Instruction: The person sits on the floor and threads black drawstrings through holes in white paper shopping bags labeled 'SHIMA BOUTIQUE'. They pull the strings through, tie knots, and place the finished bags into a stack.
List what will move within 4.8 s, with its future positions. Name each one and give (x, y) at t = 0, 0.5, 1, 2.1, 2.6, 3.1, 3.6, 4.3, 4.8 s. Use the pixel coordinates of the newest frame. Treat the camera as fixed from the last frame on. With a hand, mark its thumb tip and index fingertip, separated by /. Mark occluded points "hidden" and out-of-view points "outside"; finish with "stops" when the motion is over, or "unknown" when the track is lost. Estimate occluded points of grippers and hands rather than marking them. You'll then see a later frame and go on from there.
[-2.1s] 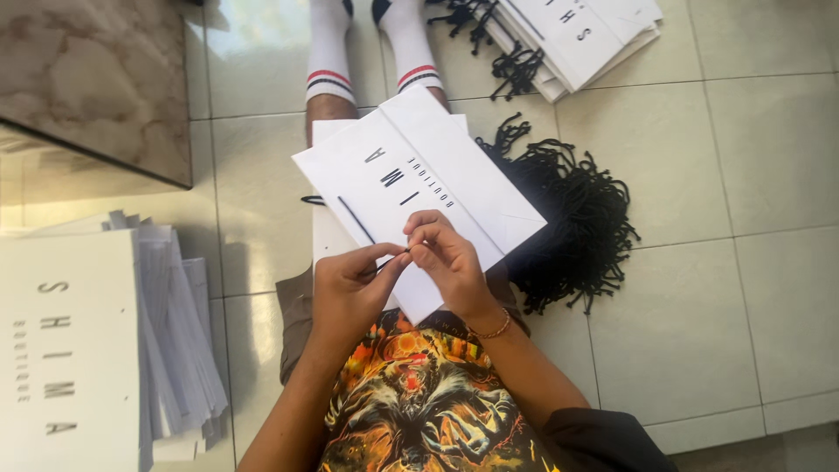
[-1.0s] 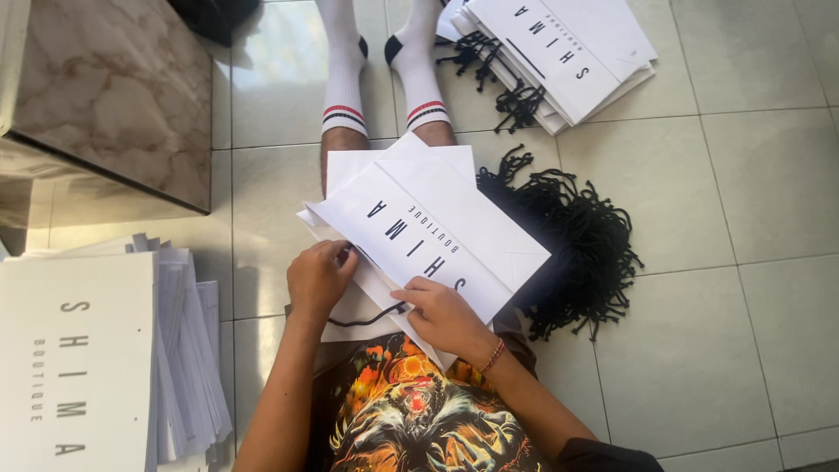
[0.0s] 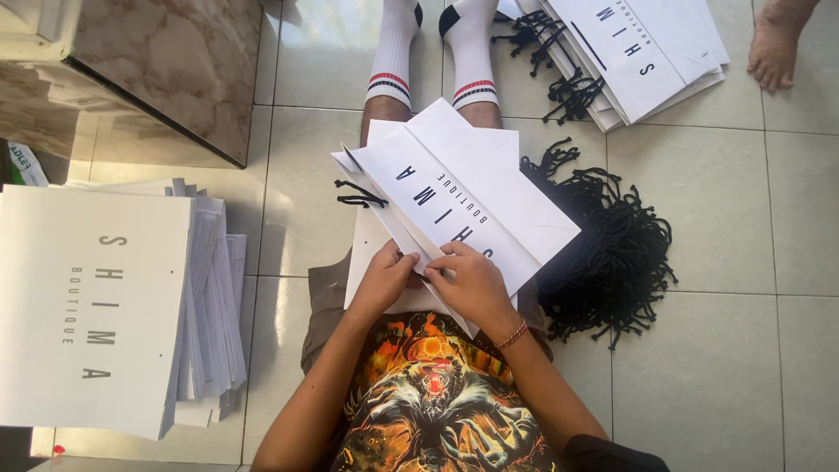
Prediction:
white SHIMA paper bag with folded base: (456, 212) (462, 210) (454, 211) (621, 29) stops
white SHIMA paper bag: (430, 219) (430, 219) (430, 219) (444, 222) (457, 224) (456, 214) (472, 232) stops
black drawstring: hidden hidden hidden hidden (584, 233) (593, 227) (514, 238) (495, 240) (498, 235)
left hand: (415, 255)/(414, 245) (410, 256)/(411, 247) (399, 242)/(402, 230) (376, 237)/(356, 221) (381, 220)/(374, 209) (431, 258)/(421, 240) (398, 250)/(369, 229) (415, 256)/(408, 238) (403, 250)/(376, 230)
right hand: (430, 269)/(430, 267) (428, 292)/(433, 295) (489, 280)/(489, 265) (550, 245)/(550, 232) (591, 231)/(595, 205) (607, 204)/(601, 182) (451, 241)/(443, 234) (421, 257)/(420, 253) (412, 234)/(416, 236)

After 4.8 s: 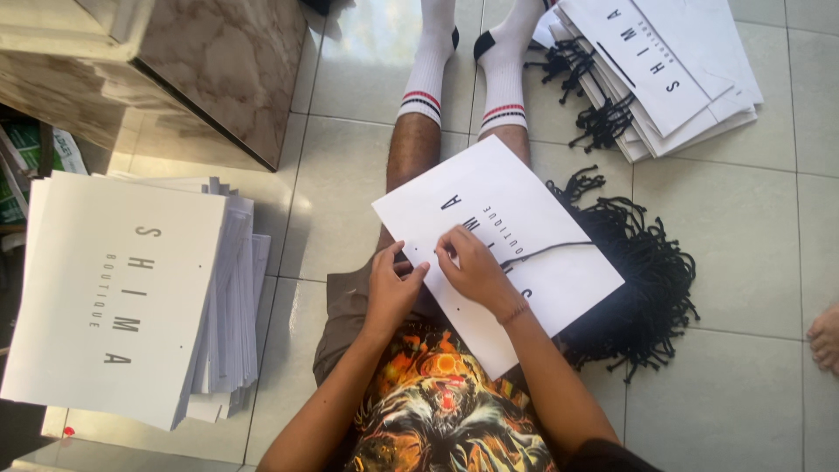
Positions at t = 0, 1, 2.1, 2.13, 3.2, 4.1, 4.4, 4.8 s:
black drawstring: (522, 257) (508, 255) (461, 252) (461, 251) (458, 252) (442, 249) (442, 253) (432, 253)
left hand: (426, 264)/(400, 243) (415, 251)/(417, 242) (403, 230)/(408, 226) (409, 234)/(415, 228) (434, 254)/(437, 257) (442, 252)/(442, 247) (446, 254)/(446, 252) (434, 261)/(435, 248)
right hand: (436, 249)/(439, 251) (427, 251)/(424, 248) (426, 251)/(421, 225) (428, 252)/(424, 224) (443, 255)/(445, 258) (455, 245)/(449, 247) (456, 243)/(449, 246) (434, 276)/(441, 266)

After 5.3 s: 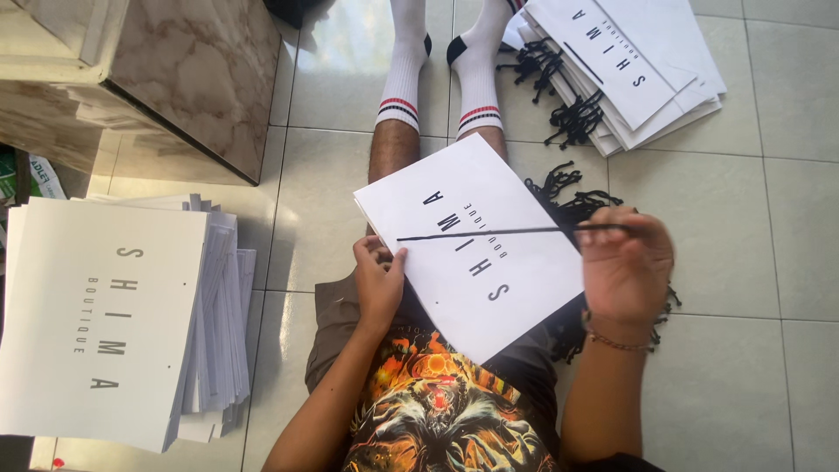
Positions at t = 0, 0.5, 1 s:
black drawstring: (505, 232) (453, 186) (465, 240)
left hand: (403, 251)/(373, 238) (434, 273)/(419, 232) (415, 257)/(392, 217)
right hand: (631, 242)/(636, 218) (434, 245)/(431, 206) (442, 243)/(440, 237)

